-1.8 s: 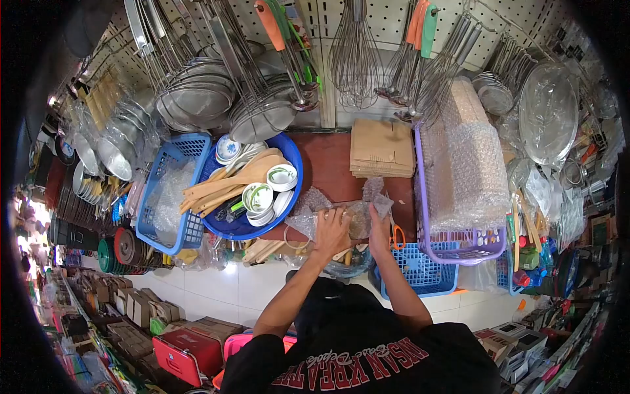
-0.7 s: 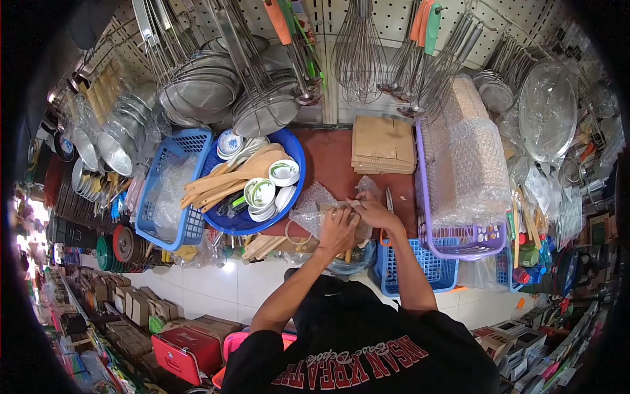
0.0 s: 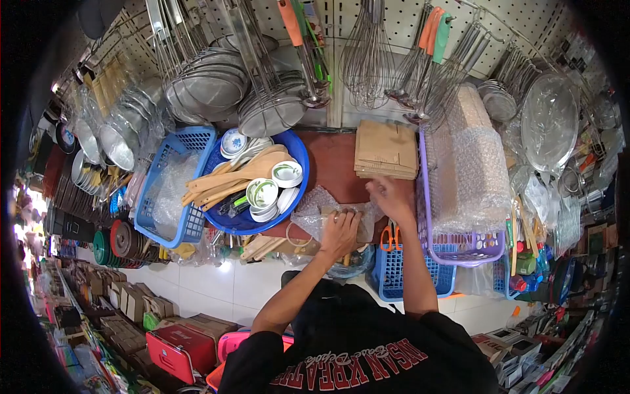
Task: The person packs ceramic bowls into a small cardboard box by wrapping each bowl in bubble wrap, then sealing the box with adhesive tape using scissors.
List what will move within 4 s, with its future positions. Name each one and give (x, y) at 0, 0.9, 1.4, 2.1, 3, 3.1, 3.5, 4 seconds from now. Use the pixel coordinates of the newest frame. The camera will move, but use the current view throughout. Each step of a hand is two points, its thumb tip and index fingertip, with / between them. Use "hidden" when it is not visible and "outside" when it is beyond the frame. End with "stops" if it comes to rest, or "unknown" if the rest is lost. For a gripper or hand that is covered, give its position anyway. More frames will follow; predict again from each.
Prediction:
left hand: (363, 243)/(358, 212) (356, 239)/(360, 216) (361, 246)/(361, 216) (361, 246)/(361, 215) (314, 227)/(307, 222) (318, 223)/(314, 218) (327, 218)/(326, 214) (321, 211)/(317, 214)
right hand: (366, 188)/(368, 175) (357, 205)/(358, 202) (363, 213)/(359, 211) (357, 236)/(361, 212) (358, 243)/(362, 216) stops

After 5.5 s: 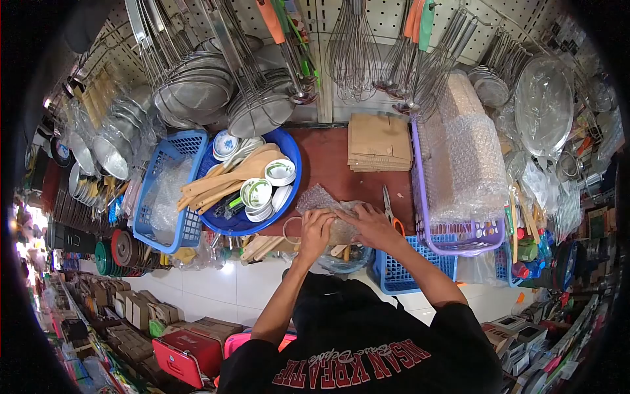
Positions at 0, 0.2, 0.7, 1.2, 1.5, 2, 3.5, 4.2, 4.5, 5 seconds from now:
bubble-wrapped cardboard box: (341, 226) (340, 225) (339, 224) (337, 222) (340, 222) (342, 224) (343, 213) (352, 248) (357, 284) (394, 304)
left hand: (332, 220)/(333, 216) (329, 219)/(331, 213) (312, 213)/(302, 205) (317, 207)/(318, 204) (336, 212)/(334, 207) (339, 213)/(338, 199) (348, 244)/(339, 235) (348, 265)/(331, 239) (349, 300)/(341, 269) (385, 321)/(382, 286)
right hand: (356, 240)/(339, 211) (356, 239)/(340, 212) (355, 239)/(339, 212) (354, 237)/(341, 209) (355, 236)/(342, 210) (355, 239)/(340, 198) (352, 226)/(351, 211) (370, 252)/(362, 242) (376, 293)/(366, 282) (409, 317)/(399, 300)

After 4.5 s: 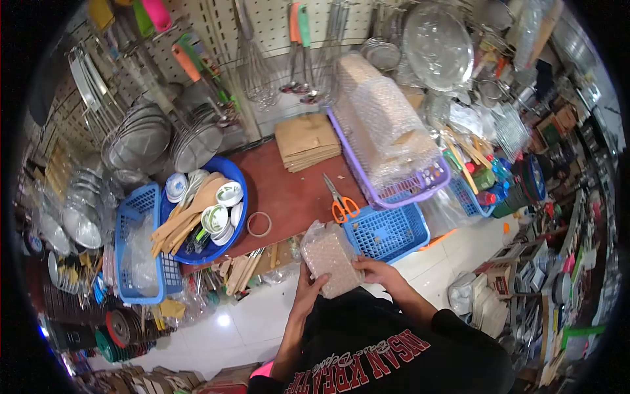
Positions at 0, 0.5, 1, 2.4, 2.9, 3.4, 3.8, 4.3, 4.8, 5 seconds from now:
bubble-wrapped cardboard box: (330, 261) (371, 265) (432, 225) (422, 194) (416, 199) (417, 180) (414, 174) (416, 172) (412, 175) (411, 177)
left hand: (328, 276)/(310, 253) (369, 281)/(352, 254) (433, 237)/(417, 213) (433, 208)/(410, 204) (427, 212)/(402, 211) (432, 187)/(402, 193) (418, 192)/(404, 192) (408, 181)/(392, 198) (409, 183)/(388, 166) (412, 177)/(386, 167)
right hand: (350, 263)/(339, 259) (391, 271)/(376, 262) (450, 226)/(433, 220) (448, 185)/(441, 180) (441, 193)/(434, 185) (435, 176)/(418, 170) (430, 168)/(416, 168) (428, 167)/(413, 168) (422, 173)/(408, 168) (421, 173)/(405, 173)

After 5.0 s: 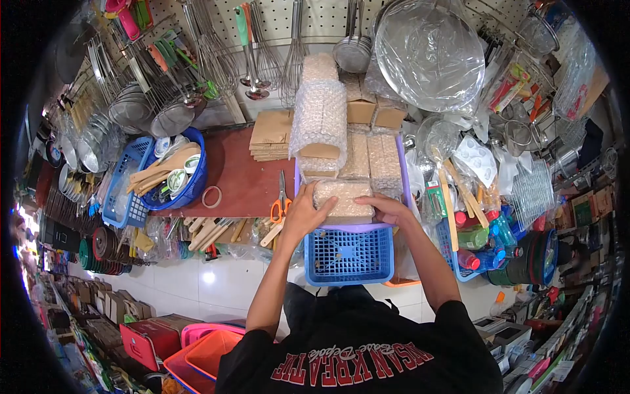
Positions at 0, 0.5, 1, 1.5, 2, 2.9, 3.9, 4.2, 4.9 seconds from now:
bubble-wrapped cardboard box: (344, 201) (341, 203) (342, 204) (340, 206) (341, 207) (338, 209) (333, 206) stops
left hand: (334, 200)/(315, 181) (334, 199)/(312, 185) (331, 201)/(316, 191) (330, 206)/(317, 198) (321, 205)/(317, 199) (319, 211)/(319, 207) (299, 233)/(303, 226) (260, 235)/(266, 232) (245, 153)/(246, 144)
right hand: (356, 200)/(351, 196) (353, 200)/(347, 202) (349, 201)/(344, 201) (345, 205)/(348, 205) (342, 204)/(346, 205) (340, 206)/(346, 202) (342, 208)/(365, 206) (341, 205)/(356, 204) (259, 166)/(265, 151)

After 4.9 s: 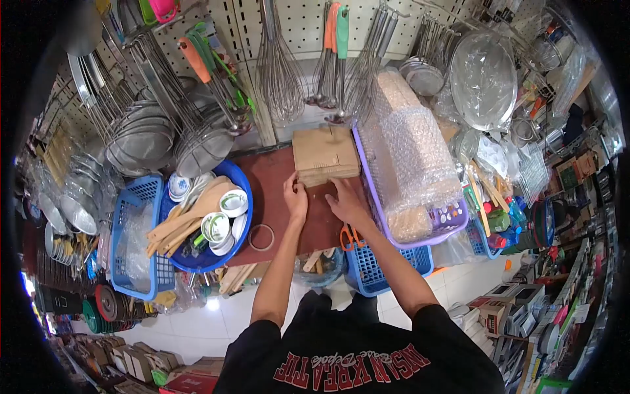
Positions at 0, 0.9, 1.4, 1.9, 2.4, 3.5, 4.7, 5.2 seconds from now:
plain folding cardboard box: (325, 150) (320, 164) (315, 235) (314, 235) (322, 230) (313, 227) (307, 230) (303, 229)
left hand: (300, 183)/(297, 172) (308, 187)/(304, 183) (288, 252)/(284, 245) (292, 248)/(284, 237) (306, 249)/(292, 232) (296, 248)/(290, 225) (294, 240)/(288, 225) (291, 239)/(287, 222)
right hand: (328, 196)/(331, 178) (336, 199)/(338, 187) (341, 233)/(346, 218) (332, 237)/(343, 210) (338, 240)/(347, 207) (321, 246)/(340, 210) (334, 233)/(335, 222) (329, 230)/(330, 216)

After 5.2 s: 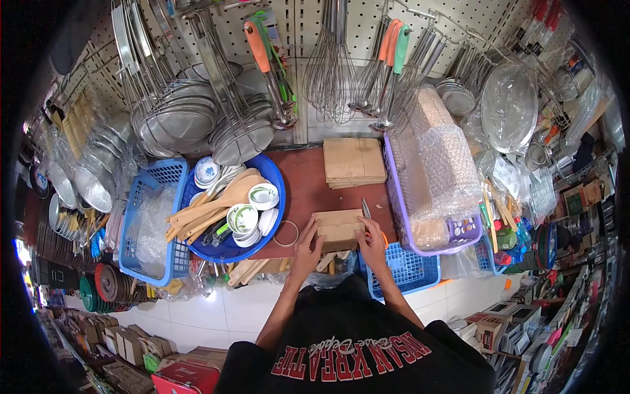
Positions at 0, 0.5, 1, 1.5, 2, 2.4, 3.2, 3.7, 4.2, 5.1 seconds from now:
roll of clear tape: (285, 233) (286, 232) (296, 238) (337, 247) (343, 252) (349, 257) (340, 263) (343, 261) (348, 254) (352, 248)
left hand: (322, 237)/(319, 221) (302, 236)/(300, 222) (300, 252)/(298, 246) (344, 269)/(338, 256) (355, 275)/(351, 265) (353, 283)/(353, 273) (342, 293)/(336, 282) (342, 292)/(341, 279) (351, 282)/(350, 267) (364, 272)/(362, 260)
right hand: (358, 232)/(360, 219) (359, 222)/(361, 209) (363, 226)/(368, 211) (346, 263)/(336, 249) (352, 267)/(344, 253) (356, 277)/(349, 262) (341, 293)/(335, 279) (343, 291)/(338, 275) (362, 257)/(350, 242) (366, 262)/(357, 248)

